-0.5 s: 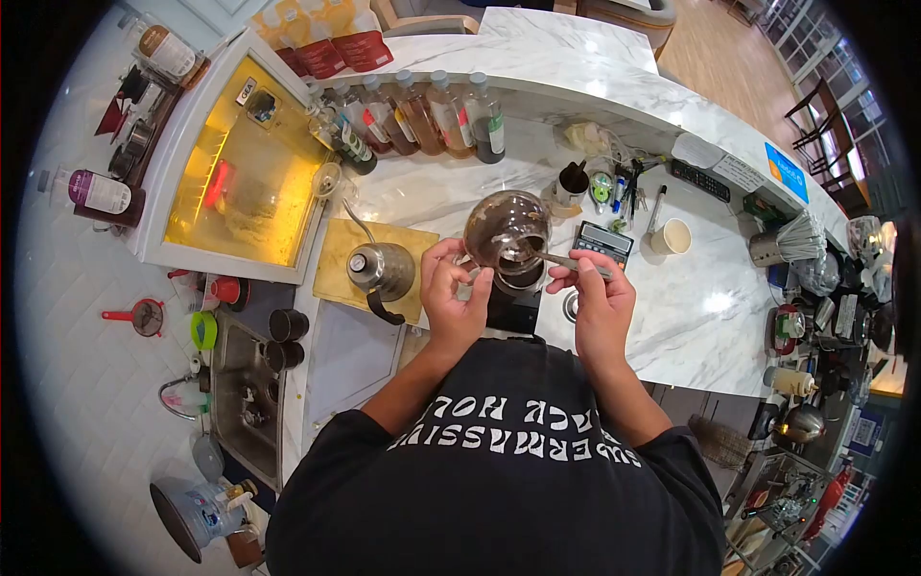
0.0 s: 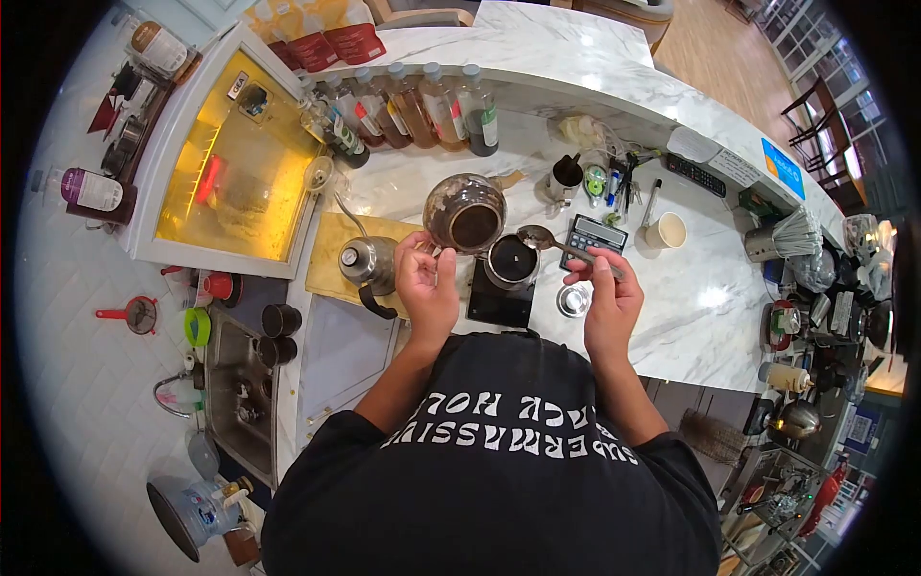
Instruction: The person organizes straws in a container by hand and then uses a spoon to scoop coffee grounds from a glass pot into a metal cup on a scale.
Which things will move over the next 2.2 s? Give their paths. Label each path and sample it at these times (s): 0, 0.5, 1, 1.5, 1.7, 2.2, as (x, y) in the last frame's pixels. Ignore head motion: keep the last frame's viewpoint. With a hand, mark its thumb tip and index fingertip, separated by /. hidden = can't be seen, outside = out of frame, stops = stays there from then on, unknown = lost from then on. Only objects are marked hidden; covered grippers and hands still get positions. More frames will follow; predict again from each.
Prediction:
glass coffee pot: (465, 213) (470, 220) (503, 242) stops
metal spoon: (566, 249) (558, 248) (543, 298) (525, 304) (528, 305) (527, 294)
left hand: (451, 249)/(435, 262) (450, 256)/(438, 268) (477, 282)/(453, 286) stops
right hand: (599, 256)/(585, 247) (579, 278)/(575, 262) (552, 312)/(553, 298) (538, 317)/(534, 302) (544, 315)/(540, 300) (542, 307)/(536, 295)

